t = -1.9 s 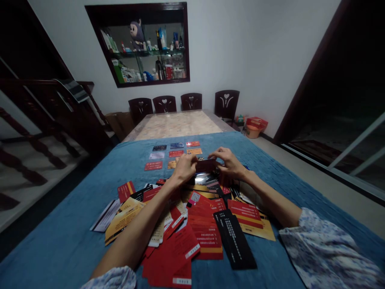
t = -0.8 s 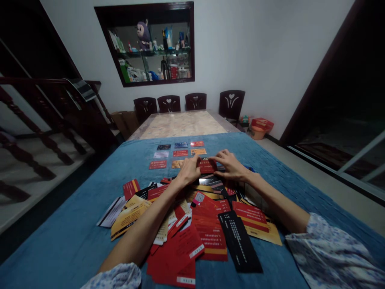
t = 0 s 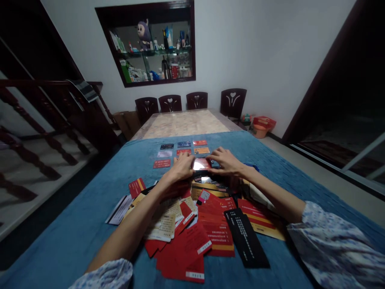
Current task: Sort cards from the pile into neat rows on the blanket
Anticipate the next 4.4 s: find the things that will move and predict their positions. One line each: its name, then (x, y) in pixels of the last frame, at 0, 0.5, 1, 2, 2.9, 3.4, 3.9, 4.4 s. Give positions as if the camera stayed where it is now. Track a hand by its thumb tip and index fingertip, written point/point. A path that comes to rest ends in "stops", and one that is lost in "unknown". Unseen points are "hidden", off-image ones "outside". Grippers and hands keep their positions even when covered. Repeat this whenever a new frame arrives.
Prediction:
red card with white text: (202, 164) (181, 162) (166, 162) (161, 165) stops
left hand: (193, 171)/(194, 165) (173, 170)/(175, 163) (156, 168)/(160, 165) (153, 171)/(158, 167) (151, 171)/(155, 167) (158, 184)/(162, 181) (164, 189)/(169, 186) (170, 196)/(171, 191)
right hand: (208, 170)/(205, 161) (188, 169)/(188, 163) (173, 168)/(175, 163) (168, 168)/(170, 165) (169, 165)/(169, 161) (173, 188)/(168, 179) (173, 200)/(169, 189) (181, 196)/(177, 187)

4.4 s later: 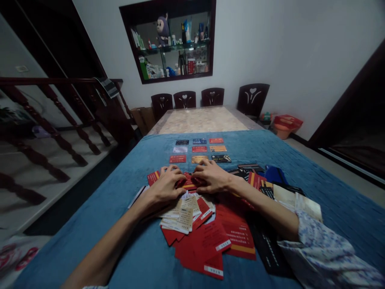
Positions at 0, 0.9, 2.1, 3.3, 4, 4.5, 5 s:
red card with white text: (189, 184) (190, 175) (187, 169) (187, 165) (178, 157) stops
left hand: (186, 190)/(187, 185) (178, 176)/(184, 179) (174, 171)/(181, 164) (178, 173)/(184, 159) (169, 163)/(175, 155) (170, 163)/(176, 157) (169, 164)/(174, 161)
right hand: (197, 191)/(193, 182) (197, 173)/(198, 178) (199, 173)/(190, 164) (196, 170)/(192, 159) (185, 163)/(183, 154) (185, 162)/(184, 157) (185, 163)/(186, 160)

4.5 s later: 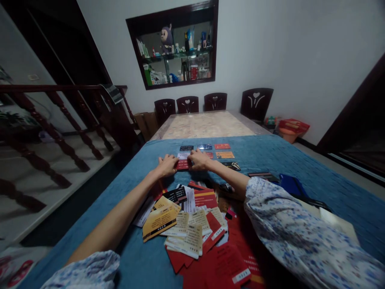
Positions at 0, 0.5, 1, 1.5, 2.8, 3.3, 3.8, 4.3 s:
left hand: (174, 171)/(180, 164) (174, 171)/(178, 168) (174, 171)/(178, 167) (175, 170)/(179, 165) (212, 183)/(215, 177) (226, 200)/(230, 193) (222, 198)/(225, 195) (221, 189)/(221, 187)

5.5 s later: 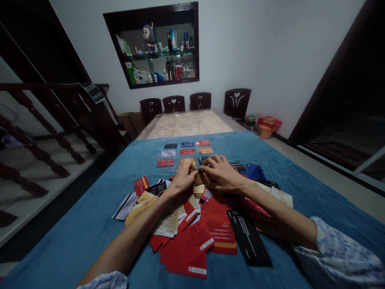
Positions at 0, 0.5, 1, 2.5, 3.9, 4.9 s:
gold card with black stripe: (202, 177) (200, 176) (202, 168) (204, 166) (200, 163) (186, 160)
left hand: (195, 172)/(196, 172) (200, 171)/(195, 170) (203, 169)/(196, 169) (192, 166)/(194, 167) (189, 171)/(192, 160) (179, 167)/(181, 165)
right hand: (206, 184)/(199, 170) (203, 177)/(199, 170) (204, 173)/(199, 170) (213, 170)/(207, 156) (207, 169)/(203, 156) (196, 165)/(195, 162)

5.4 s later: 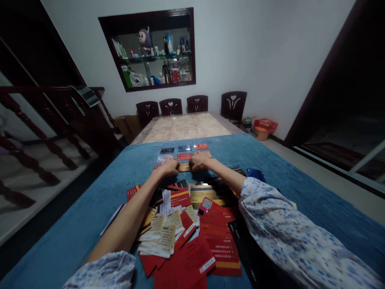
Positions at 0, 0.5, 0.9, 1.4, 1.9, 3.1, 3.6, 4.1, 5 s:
black card with white text: hidden hidden hidden (232, 170) (232, 170) (232, 169) (230, 167) (230, 165) (230, 157)
left hand: (176, 173)/(177, 171) (175, 171)/(177, 170) (175, 171)/(178, 168) (184, 171)/(189, 166) (208, 176)/(211, 171) (217, 171)/(224, 171) (220, 168)/(222, 170) (219, 167)/(222, 169) (225, 160)/(229, 157)
right hand: (194, 171)/(192, 168) (193, 170)/(192, 166) (206, 163)/(202, 160) (236, 166)/(232, 164) (249, 170)/(243, 169) (240, 167)/(233, 167) (241, 164)/(235, 166) (240, 164)/(234, 162) (229, 159)/(227, 158)

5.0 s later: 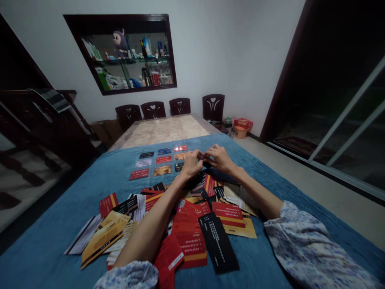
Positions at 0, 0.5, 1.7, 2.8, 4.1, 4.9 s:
black card with white text: (204, 158) (202, 167) (199, 162) (194, 163) (159, 160) (148, 153)
left hand: (200, 161)/(203, 158) (193, 168)/(196, 169) (188, 164)/(194, 162) (185, 170)/(189, 159) (149, 168)/(155, 159) (141, 159)/(145, 155)
right hand: (203, 159)/(202, 159) (209, 164)/(205, 163) (207, 164)/(203, 157) (202, 168)/(198, 158) (166, 165)/(164, 157) (154, 157)/(154, 152)

